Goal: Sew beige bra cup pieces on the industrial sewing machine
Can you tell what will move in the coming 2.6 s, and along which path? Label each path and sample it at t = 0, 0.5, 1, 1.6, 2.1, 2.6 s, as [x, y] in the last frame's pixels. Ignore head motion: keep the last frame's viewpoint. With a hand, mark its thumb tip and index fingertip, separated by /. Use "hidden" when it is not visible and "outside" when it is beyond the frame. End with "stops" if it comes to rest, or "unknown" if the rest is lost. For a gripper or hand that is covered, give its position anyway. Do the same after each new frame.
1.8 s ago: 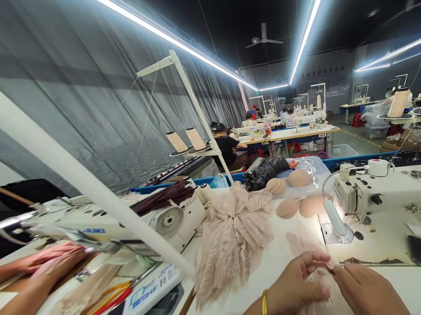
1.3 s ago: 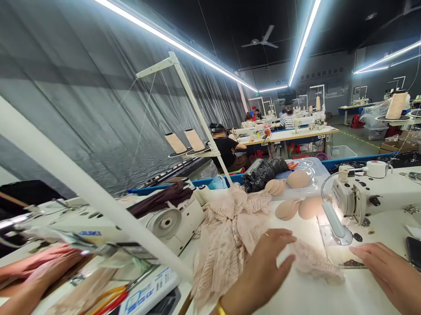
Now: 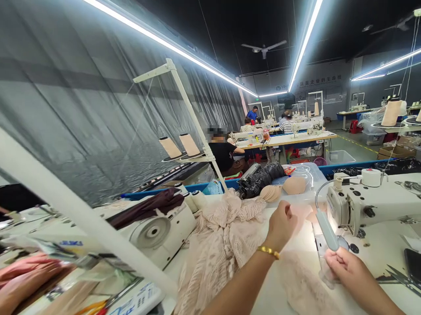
beige lace fabric piece: [305, 284] [330, 305] [312, 260] [331, 265] stops
beige foam bra cup: [299, 216] [309, 300] [310, 266] [330, 266] stops
left hand: [293, 221]/[295, 217] [318, 285]/[317, 256] [307, 290]/[302, 287] [325, 269]/[322, 274] [333, 273]/[327, 268] [334, 259]/[331, 254]
right hand: [327, 254]/[329, 269] [322, 270]/[327, 280] [335, 268]/[325, 276] [350, 267]/[340, 273] [351, 267]/[341, 273] [352, 261]/[341, 264]

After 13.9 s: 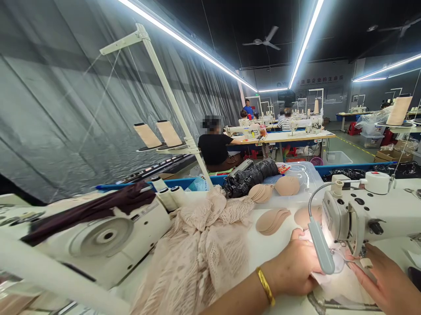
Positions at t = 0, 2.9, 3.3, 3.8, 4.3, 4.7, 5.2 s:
beige lace fabric piece: [335, 282] [296, 244] stops
beige foam bra cup: [335, 283] [307, 229] stops
beige lace fabric piece: hidden [281, 298] [281, 306] [285, 305] outside outside [297, 280]
beige foam bra cup: [272, 221] [272, 221] [272, 221] [258, 201] [273, 308] outside [296, 289]
right hand: [353, 266]/[346, 251] [306, 291]/[310, 297] [299, 282]/[304, 294] [299, 275]/[298, 270] unknown

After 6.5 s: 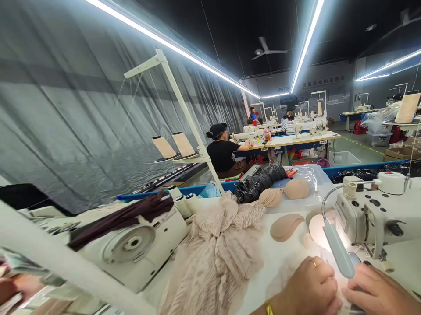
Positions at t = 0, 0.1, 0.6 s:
beige lace fabric piece: [339, 290] [339, 297] [343, 309]
beige foam bra cup: [339, 295] [339, 303] [343, 314]
left hand: [340, 302]/[326, 296] [339, 298]/[328, 300] [341, 301]/[335, 300]
right hand: [353, 303]/[345, 304] [358, 300]/[347, 308] [362, 307]/outside

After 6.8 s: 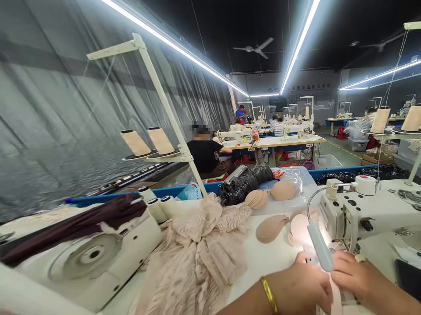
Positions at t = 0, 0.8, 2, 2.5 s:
beige foam bra cup: [334, 296] [333, 293] [328, 288] [335, 293]
right hand: [341, 279]/[337, 293] [342, 270]/[333, 279] [344, 303]/[334, 305] [359, 283]/[345, 291]

